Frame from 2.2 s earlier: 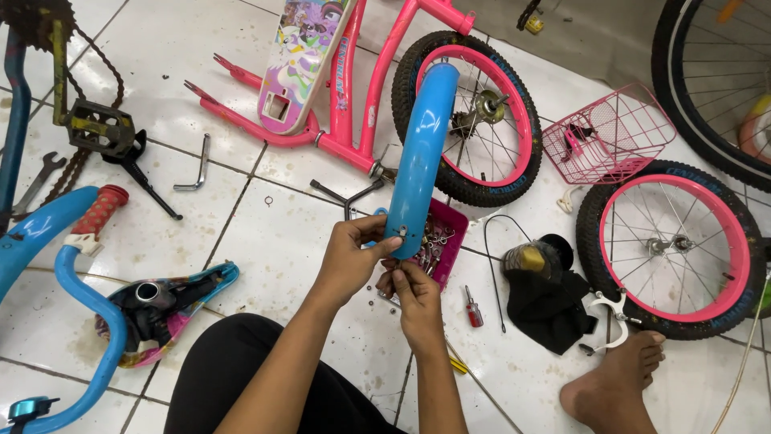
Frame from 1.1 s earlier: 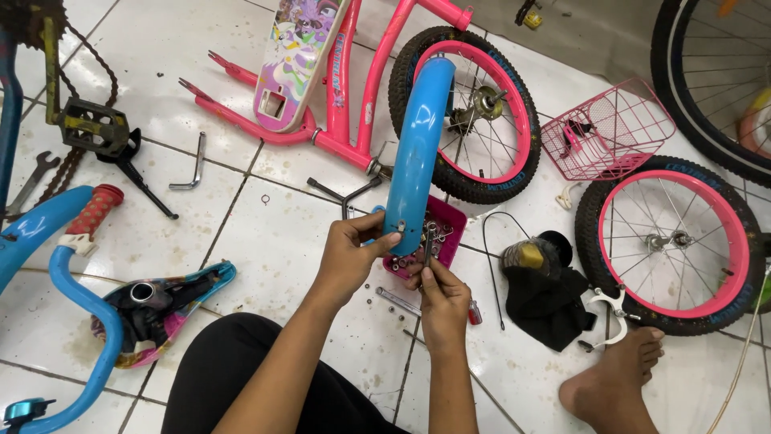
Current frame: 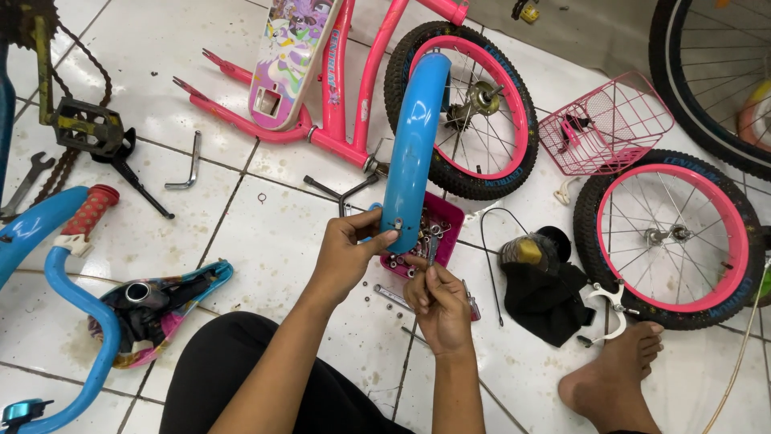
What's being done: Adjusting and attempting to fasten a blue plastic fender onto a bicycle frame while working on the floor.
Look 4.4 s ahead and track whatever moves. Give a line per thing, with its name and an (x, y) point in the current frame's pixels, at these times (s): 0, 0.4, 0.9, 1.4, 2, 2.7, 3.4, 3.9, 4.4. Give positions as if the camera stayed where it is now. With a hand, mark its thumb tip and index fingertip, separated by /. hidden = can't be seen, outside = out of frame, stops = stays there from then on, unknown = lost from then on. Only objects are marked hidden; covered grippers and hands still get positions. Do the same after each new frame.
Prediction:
small silver wrench: (430, 254) (433, 255) (433, 258) (435, 258) (415, 260) (402, 261) (398, 261) (385, 293) (422, 304)
left hand: (396, 235)/(393, 212) (397, 235)/(393, 210) (396, 234)/(393, 210) (397, 235)/(394, 210) (400, 235)/(397, 210) (402, 235)/(395, 212) (402, 232)/(392, 205) (383, 229)/(378, 196) (377, 228)/(374, 197)
right hand: (431, 268)/(411, 255) (440, 274)/(415, 261) (440, 273)/(418, 264) (446, 263)/(421, 261) (413, 266)/(407, 258) (400, 266)/(401, 253) (399, 269)/(399, 248) (384, 307)/(381, 291) (370, 296)/(373, 284)

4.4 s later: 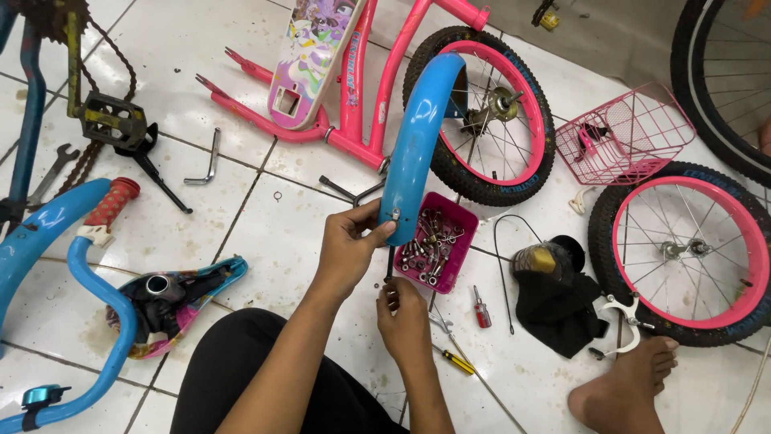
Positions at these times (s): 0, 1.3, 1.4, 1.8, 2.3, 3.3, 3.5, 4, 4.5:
blue plastic fender: (417, 146) (449, 154) (451, 154) (448, 155) (443, 154) stops
black U-shaped wire fender stay: (500, 241) (500, 241) (500, 241) (502, 240) (508, 233) (587, 195) (556, 231) (541, 219) (567, 220)
left hand: (393, 230)/(390, 199) (427, 240)/(423, 212) (428, 240)/(424, 212) (424, 237)/(421, 211) (423, 238)/(417, 211) (419, 236)/(411, 205) (419, 233)/(412, 204) (414, 226)/(414, 198) (417, 227)/(403, 188)
right hand: (382, 298)/(385, 285) (475, 291)/(473, 287) (486, 293)/(492, 281) (505, 286)/(511, 273) (510, 274)/(508, 274) (574, 275)/(572, 264) (565, 279)/(554, 266) (512, 272)/(508, 255) (559, 251)/(555, 242)

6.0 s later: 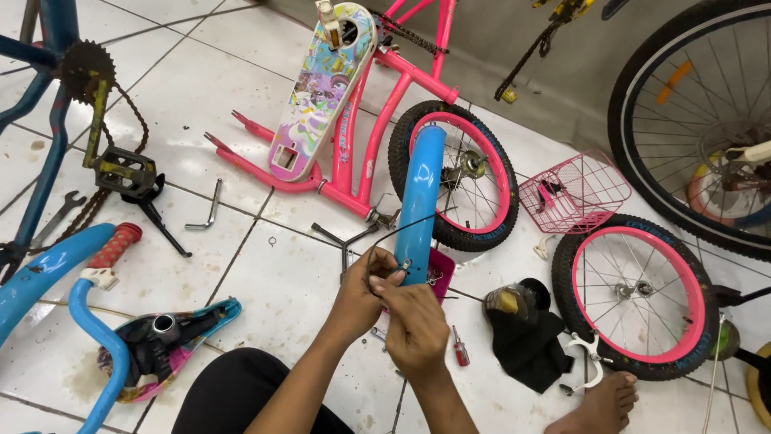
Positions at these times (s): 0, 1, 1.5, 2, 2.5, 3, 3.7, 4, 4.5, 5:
blue plastic fender: (420, 203) (424, 207) (425, 208) (424, 208) (424, 208) (427, 207) (424, 204) (428, 207) (435, 209) (424, 205)
black U-shaped wire fender stay: (376, 245) (355, 382) (361, 303) (372, 363) (374, 350) (335, 294) (378, 261) (408, 235) (417, 228) (408, 243)
left hand: (402, 276)/(397, 271) (404, 281)/(401, 274) (407, 279)/(399, 274) (404, 281)/(399, 273) (404, 282)/(398, 274) (406, 282)/(400, 275) (405, 277)/(403, 272) (407, 280)/(406, 274) (407, 275)/(404, 265) (400, 265)/(393, 253)
right hand: (389, 300)/(378, 286) (384, 342)/(363, 345) (363, 324)/(360, 339) (372, 345)/(373, 358) (354, 371)/(358, 386) (376, 356)/(374, 371) (415, 271)/(400, 274) (443, 252)/(432, 251) (445, 249)/(439, 245) (428, 269)/(427, 255)

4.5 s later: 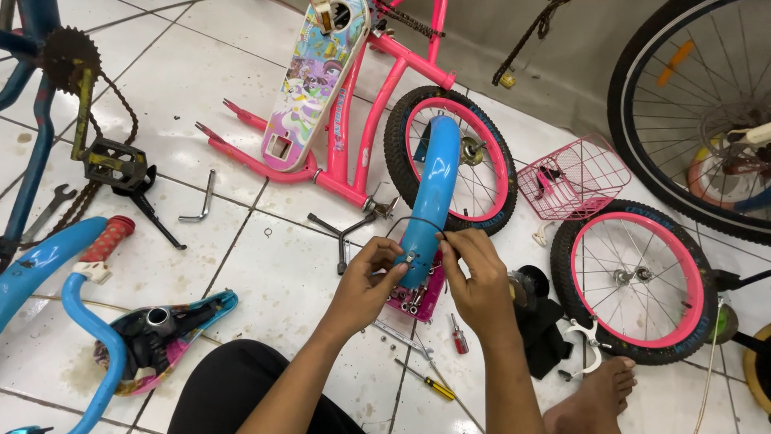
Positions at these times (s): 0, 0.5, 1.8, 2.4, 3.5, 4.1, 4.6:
blue plastic fender: (434, 199) (422, 195) (414, 187) stops
black U-shaped wire fender stay: (414, 218) (406, 233) (406, 245) (405, 243) (408, 247) (406, 247) (385, 242)
left hand: (405, 266)/(402, 256) (399, 257)/(391, 244) (400, 254)/(404, 233) (400, 254)/(402, 230) (397, 252)/(398, 230) (394, 251)/(395, 231) (394, 253)/(341, 214)
right hand: (444, 240)/(438, 235) (427, 260)/(426, 246) (418, 257)/(419, 252) (414, 251)/(416, 241) (425, 253)/(416, 250) (420, 251)/(412, 250) (405, 244)/(426, 224)

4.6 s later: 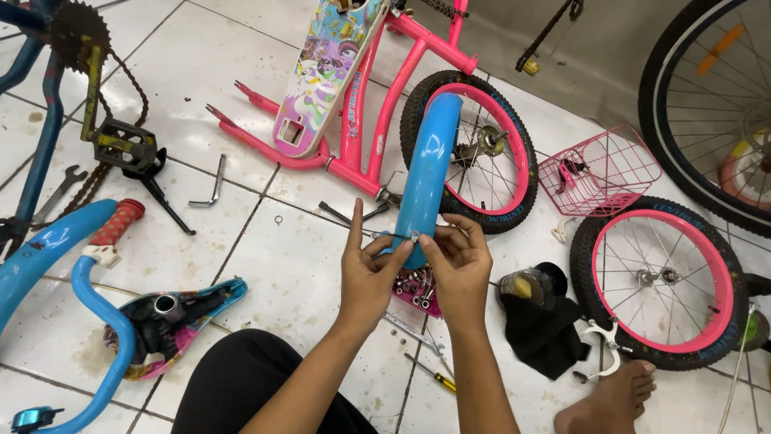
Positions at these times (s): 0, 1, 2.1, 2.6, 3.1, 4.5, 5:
left hand: (407, 247)/(354, 204) (404, 248)/(387, 219) (408, 249)/(397, 225) (408, 250)/(396, 229) (408, 250)/(399, 224) (406, 247)/(387, 240) (406, 246)/(390, 238)

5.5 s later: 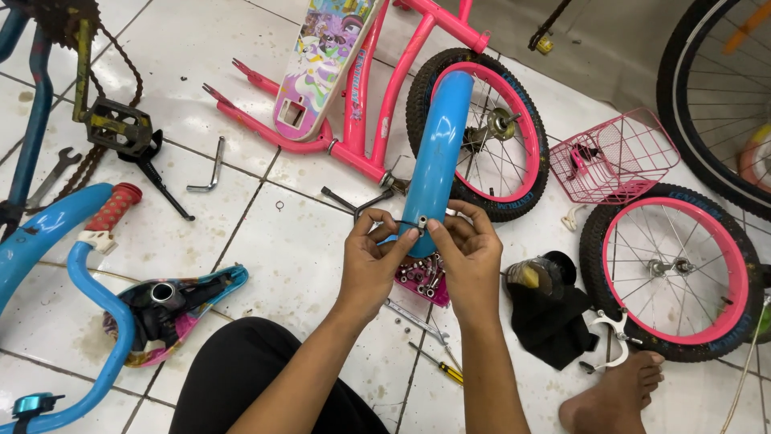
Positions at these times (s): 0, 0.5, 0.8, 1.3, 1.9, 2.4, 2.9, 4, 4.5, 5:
right hand: (431, 225)/(446, 205) (429, 227)/(446, 205) (427, 223)/(446, 204) (443, 224)/(457, 209) (413, 329)/(399, 316) (394, 333)/(389, 319) (429, 312)/(422, 288) (382, 321)/(383, 305) (380, 323)/(380, 305) (385, 329)/(386, 310)

